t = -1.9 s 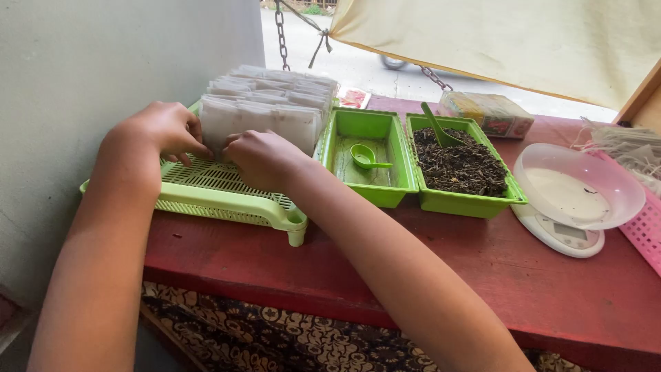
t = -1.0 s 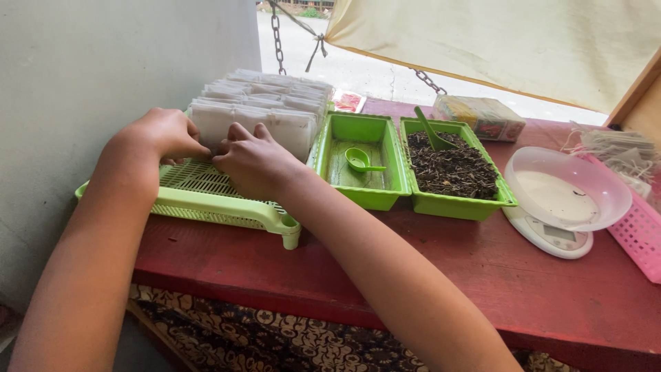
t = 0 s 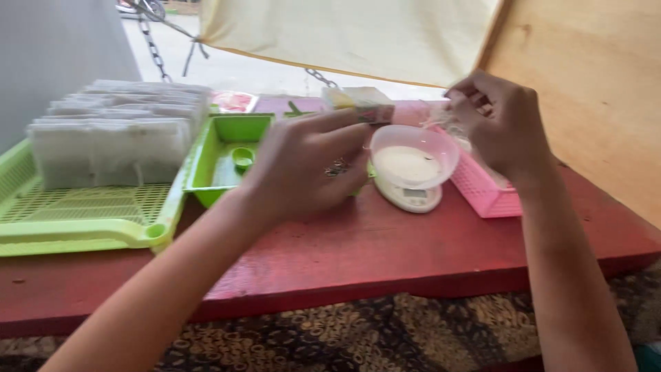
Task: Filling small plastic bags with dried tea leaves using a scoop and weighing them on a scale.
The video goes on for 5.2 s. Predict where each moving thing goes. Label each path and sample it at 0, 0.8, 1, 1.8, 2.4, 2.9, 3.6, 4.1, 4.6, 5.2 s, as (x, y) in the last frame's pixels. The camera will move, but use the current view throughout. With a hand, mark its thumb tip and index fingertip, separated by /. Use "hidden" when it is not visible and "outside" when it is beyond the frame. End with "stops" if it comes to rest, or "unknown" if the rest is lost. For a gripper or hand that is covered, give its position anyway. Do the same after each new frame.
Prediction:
white translucent drawstring tea bag: hidden hidden hidden (488, 118) (319, 98) (317, 114) (316, 117) (318, 117) (316, 117) (304, 106)
left hand: (365, 148)/(359, 157) (480, 138)/(481, 133) (482, 137)/(486, 129) (483, 100)/(480, 105) (334, 104)/(338, 90) (308, 117)/(317, 86) (319, 150)/(314, 74) (313, 150)/(320, 89) (315, 141)/(313, 111) (313, 120)/(297, 98)
right hand: (454, 99)/(447, 99) (491, 177)/(487, 156) (494, 178)/(487, 170) (507, 84)/(516, 94) (364, 99)/(364, 98) (336, 120)/(326, 116) (331, 130)/(320, 117) (322, 131)/(321, 109) (324, 125)/(323, 115) (334, 100)/(323, 98)

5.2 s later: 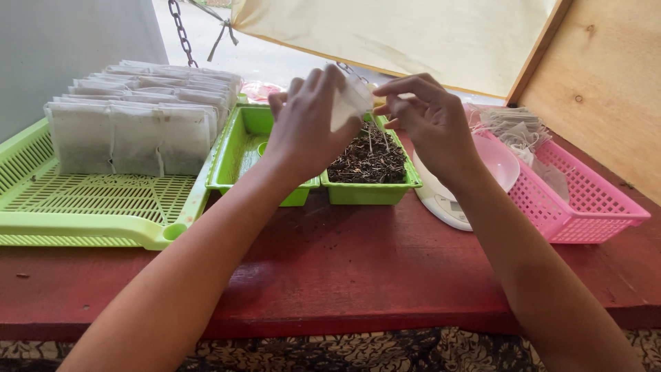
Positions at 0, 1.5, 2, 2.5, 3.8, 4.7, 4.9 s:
white translucent drawstring tea bag: (350, 103) (329, 103) (332, 102) (336, 104) (343, 114) stops
dark green long-handled scoop: hidden (386, 114) (382, 120) (377, 124) (382, 135) (377, 140) (382, 133)
left hand: (359, 120)/(342, 93) (339, 115)/(324, 94) (335, 116)/(327, 89) (340, 121)/(331, 93) (347, 128)/(338, 102) (343, 126)/(338, 103) (341, 128)/(339, 103)
right hand: (388, 98)/(375, 94) (398, 103)/(405, 95) (390, 105)/(389, 95) (386, 103)/(389, 111) (387, 108)/(384, 112) (382, 114)/(387, 123) (387, 109)/(393, 119)

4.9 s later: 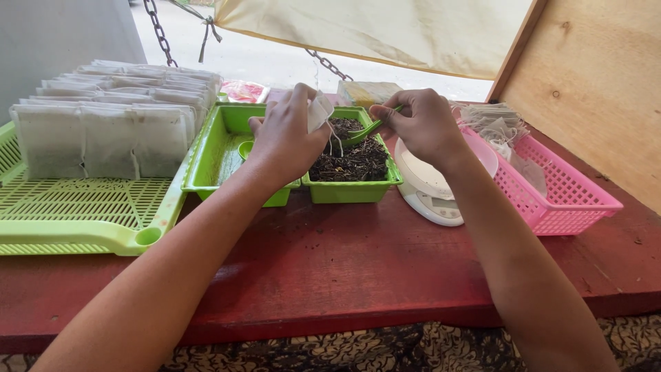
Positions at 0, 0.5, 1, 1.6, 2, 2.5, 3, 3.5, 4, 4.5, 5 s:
white translucent drawstring tea bag: (319, 112) (325, 125) (326, 128) (329, 134) (335, 138) (331, 130) (323, 113) (318, 110) (314, 107) (324, 118) (326, 111)
dark green long-handled scoop: (365, 132) (380, 119) (381, 113) (372, 124) (359, 127) (363, 113) (353, 91) (352, 79) (373, 93) (361, 137) (351, 144)
left hand: (321, 127)/(319, 103) (324, 140)/(323, 120) (336, 139)/(320, 129) (337, 145)/(325, 133) (348, 153)/(332, 130) (340, 144)/(332, 125) (340, 117)/(318, 123) (330, 110)/(319, 120) (324, 107)/(315, 121) (325, 101)/(335, 87) (330, 103)/(324, 74)
right hand: (368, 108)/(375, 118) (401, 81)/(399, 97) (406, 80)/(403, 90) (392, 85)/(388, 94) (359, 108)/(357, 114) (348, 120)/(350, 113) (373, 92)/(392, 92) (387, 75)/(381, 70) (402, 85)/(402, 92) (379, 128)/(379, 128) (343, 138)/(346, 135)

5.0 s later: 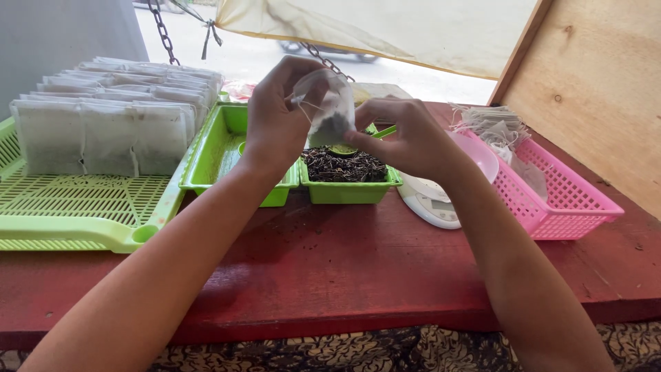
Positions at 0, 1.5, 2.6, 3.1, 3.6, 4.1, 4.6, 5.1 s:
white translucent drawstring tea bag: (328, 111) (346, 80) (354, 86) (348, 96) (350, 100) (355, 98) (354, 100) (345, 98)
left hand: (333, 103)/(327, 74) (341, 119)/(340, 106) (340, 119)/(335, 109) (344, 112)/(340, 100) (345, 114)/(341, 107) (345, 109)/(345, 107) (345, 110)/(341, 111) (333, 106)/(331, 105)
right hand: (345, 138)/(348, 136) (346, 119)/(355, 108) (355, 110)/(357, 104) (349, 117)/(352, 108) (347, 115)/(352, 109) (355, 111)/(357, 103) (352, 117)/(355, 108) (349, 119)/(348, 108)

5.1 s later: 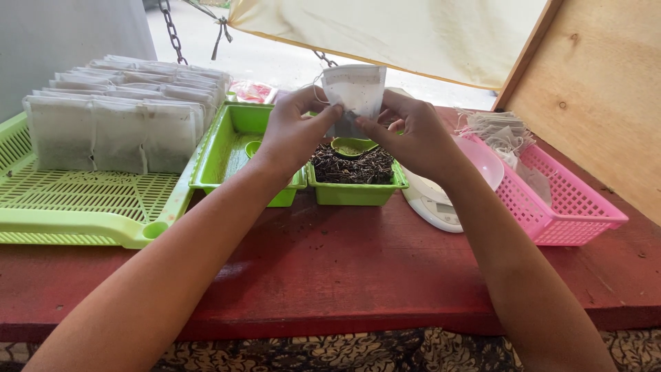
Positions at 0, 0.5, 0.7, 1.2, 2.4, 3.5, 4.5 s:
white translucent drawstring tea bag: (353, 100) (362, 97) (363, 94) (359, 90) (357, 93) (363, 89) (366, 95)
left hand: (341, 108)/(339, 107) (352, 118)/(348, 111) (354, 116)/(350, 109) (351, 118)/(350, 108) (345, 109)/(338, 104) (350, 112)/(347, 104) (353, 129)/(352, 115)
right hand: (356, 121)/(356, 111) (363, 110)/(372, 118) (361, 107)/(371, 117) (358, 113)/(365, 120) (360, 123)/(362, 109) (364, 118)/(369, 113) (366, 109)/(373, 115)

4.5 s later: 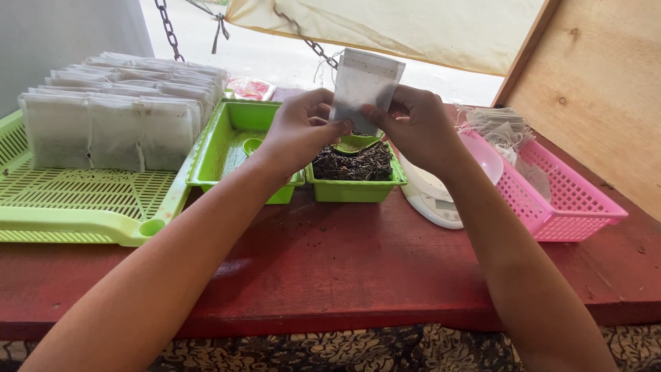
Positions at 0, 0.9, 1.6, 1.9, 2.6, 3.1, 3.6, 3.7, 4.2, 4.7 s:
white translucent drawstring tea bag: (365, 91) (357, 101) (355, 101) (363, 95) (360, 101) (357, 86) (359, 87) (355, 87) (355, 97) (353, 94)
left hand: (351, 125)/(350, 110) (355, 115)/(351, 101) (347, 109)/(342, 103) (354, 112)/(348, 104) (349, 112)/(343, 109) (351, 114)/(344, 101) (352, 108)/(350, 97) (349, 109)/(348, 97) (349, 113)/(348, 97) (345, 107)/(341, 106)
right hand: (364, 105)/(371, 111) (362, 106)/(364, 105) (356, 114)/(361, 108) (365, 109)/(371, 104) (359, 120)/(363, 115) (356, 118)/(364, 98) (358, 124)/(369, 99) (355, 126)/(365, 105) (368, 102)/(371, 112) (369, 104)/(374, 118)

